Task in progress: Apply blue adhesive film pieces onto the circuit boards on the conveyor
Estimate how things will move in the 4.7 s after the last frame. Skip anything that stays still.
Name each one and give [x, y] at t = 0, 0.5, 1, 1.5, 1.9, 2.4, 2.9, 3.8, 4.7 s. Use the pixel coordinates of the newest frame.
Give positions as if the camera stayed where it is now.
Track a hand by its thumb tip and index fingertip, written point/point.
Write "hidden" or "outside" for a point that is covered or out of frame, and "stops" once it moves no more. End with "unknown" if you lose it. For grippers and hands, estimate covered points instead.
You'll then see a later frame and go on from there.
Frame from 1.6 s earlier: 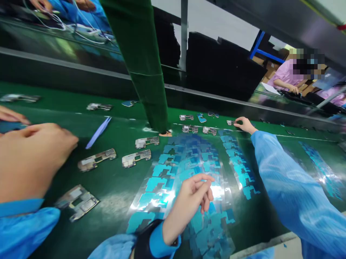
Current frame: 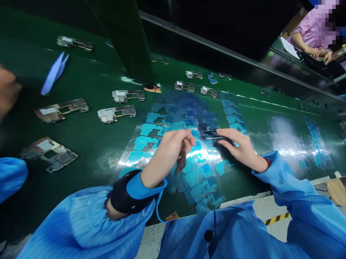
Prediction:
phone circuit board: [182, 156] [181, 174] [179, 174] [185, 194] [187, 190] [191, 187] [208, 148] [218, 144] [216, 143]
blue adhesive film piece: [210, 134] [209, 139] [233, 124] [211, 147] [219, 148] [219, 150] [229, 132] [221, 139] [216, 145]
left hand: [193, 132]/[193, 146] [205, 139]/[205, 145] [194, 142]/[193, 151] [217, 152]/[209, 161] [210, 151]/[195, 170] [212, 151]/[195, 167] [205, 141]/[203, 140] [210, 151]/[212, 135] [211, 154]/[213, 136]
right hand: [220, 142]/[214, 134] [209, 155]/[207, 141] [239, 113]/[233, 122] [205, 162]/[207, 148] [231, 136]/[229, 139] [228, 149]/[230, 147] [244, 134]/[244, 134] [234, 139]/[236, 140] [228, 142]/[231, 141]

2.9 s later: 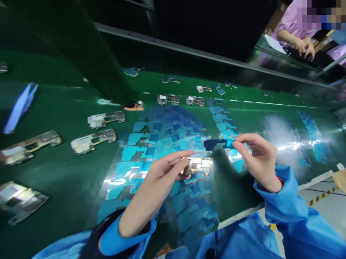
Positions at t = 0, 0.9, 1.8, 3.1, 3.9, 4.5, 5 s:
phone circuit board: [196, 166] [203, 162] [202, 160] [201, 160] [201, 159] [199, 158] [206, 159]
blue adhesive film piece: [219, 144] [207, 155] [202, 161] [201, 161] [201, 160] [199, 158] [206, 157]
left hand: [193, 158]/[194, 154] [199, 169]/[201, 149] [200, 173]/[201, 151] [199, 169]/[201, 153] [200, 168]/[199, 153] [200, 163]/[196, 154] [208, 168]/[203, 167]
right hand: [235, 144]/[235, 144] [224, 152]/[226, 153] [219, 155]/[221, 154] [218, 155]/[220, 156] [217, 156]/[219, 156] [214, 158]/[217, 147] [215, 153]/[215, 150]

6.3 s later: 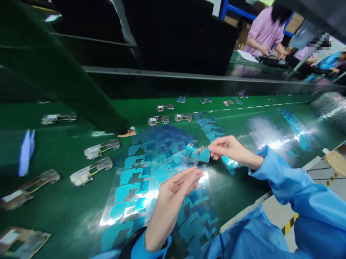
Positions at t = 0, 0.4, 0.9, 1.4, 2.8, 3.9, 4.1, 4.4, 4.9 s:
phone circuit board: [197, 154] [208, 99] [226, 106] stops
phone circuit board: [228, 103] [228, 103] [234, 100] [175, 163] [139, 202] [164, 207] [165, 220] [167, 222] [169, 214]
blue adhesive film piece: [197, 154] [208, 99] [226, 106] stops
blue adhesive film piece: hidden hidden hidden hidden [191, 158] [209, 141] [209, 161] [197, 173] [196, 170]
left hand: [201, 172]/[199, 168] [195, 173]/[196, 172] [193, 170]/[194, 171] [187, 162]/[187, 163] [159, 168]/[166, 177] [176, 167]/[177, 169] [187, 166]/[187, 171] [184, 174]/[175, 197] [182, 169]/[173, 198]
right hand: [206, 148]/[210, 152] [204, 101]/[205, 102] [233, 99]/[234, 98] [182, 162]/[184, 158] [201, 169]/[194, 159] [216, 138]/[214, 143] [207, 158]/[205, 161] [198, 184]/[198, 165] [207, 166]/[208, 162]

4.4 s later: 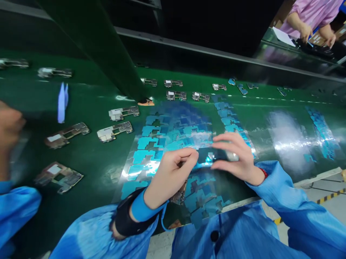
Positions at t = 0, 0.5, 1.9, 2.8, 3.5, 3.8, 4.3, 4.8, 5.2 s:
phone circuit board: [180, 193] [181, 187] [209, 153] [209, 153] [209, 152] [207, 153] [206, 152] stops
blue adhesive film piece: [210, 155] [209, 152] [210, 154] [209, 154] [209, 153] [207, 154] [206, 153] [205, 152] [202, 152]
left hand: [197, 153]/[186, 173] [195, 148]/[184, 173] [202, 165]/[207, 146] [202, 164]/[206, 147] [206, 158]/[205, 148] [207, 156]/[204, 150] [205, 153]/[202, 149] [207, 152]/[201, 148] [204, 151]/[198, 147]
right hand: [210, 165]/[213, 147] [220, 150]/[222, 148] [220, 148]/[223, 148] [221, 149]/[223, 148] [220, 149]/[222, 149] [218, 151]/[220, 151] [216, 153]/[218, 150] [218, 149]/[220, 145] [218, 147]/[217, 142]

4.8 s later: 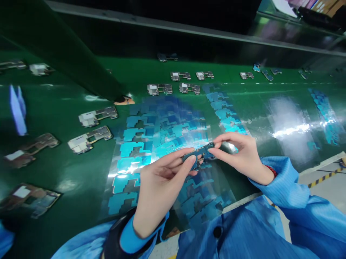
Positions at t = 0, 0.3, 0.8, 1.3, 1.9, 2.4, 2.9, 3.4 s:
phone circuit board: [199, 154] [196, 154] [195, 152] [182, 143] [179, 141] [183, 143] [183, 142] [188, 132]
phone circuit board: [247, 75] [247, 75] [254, 74] [254, 75] [243, 94] stops
phone circuit board: [205, 75] [205, 75] [205, 75] [205, 75] [224, 73] [244, 83] [241, 84] [241, 84]
blue adhesive film piece: [199, 154] [196, 154] [195, 152] [182, 143] [179, 141] [183, 143] [183, 142] [188, 132]
left hand: [200, 154]/[195, 149] [197, 153]/[190, 148] [195, 151]/[191, 146] [177, 139]/[175, 137] [175, 138]/[173, 134] [177, 140]/[176, 134] [181, 140]/[179, 136] [178, 140]/[180, 131]
right hand: [213, 148]/[216, 143] [213, 146]/[213, 140] [247, 76]/[248, 72] [249, 77]/[251, 76] [223, 76]/[222, 70] [242, 81]/[243, 81] [197, 144]/[183, 118] [202, 124]/[192, 116]

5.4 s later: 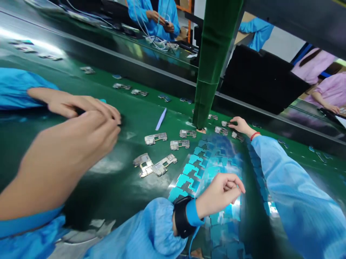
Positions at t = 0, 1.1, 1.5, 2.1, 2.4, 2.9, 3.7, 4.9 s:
phone circuit board: [228, 124] [175, 122] stops
phone circuit board: [213, 117] [213, 117] [222, 120] [245, 165] [240, 163] [221, 187] [227, 191] [222, 224]
left hand: [240, 195]/[244, 196] [237, 189]/[241, 190] [230, 172]/[232, 175] [234, 165]/[231, 165] [219, 158]/[219, 154] [221, 165]/[221, 168] [230, 162]/[226, 164] [242, 182]/[235, 189]
right hand: [228, 123]/[229, 121] [204, 130]/[204, 133] [221, 118]/[222, 118] [233, 168]/[234, 164] [230, 164]/[229, 150] [226, 167]/[224, 158] [233, 166]/[228, 162] [239, 188]/[236, 187]

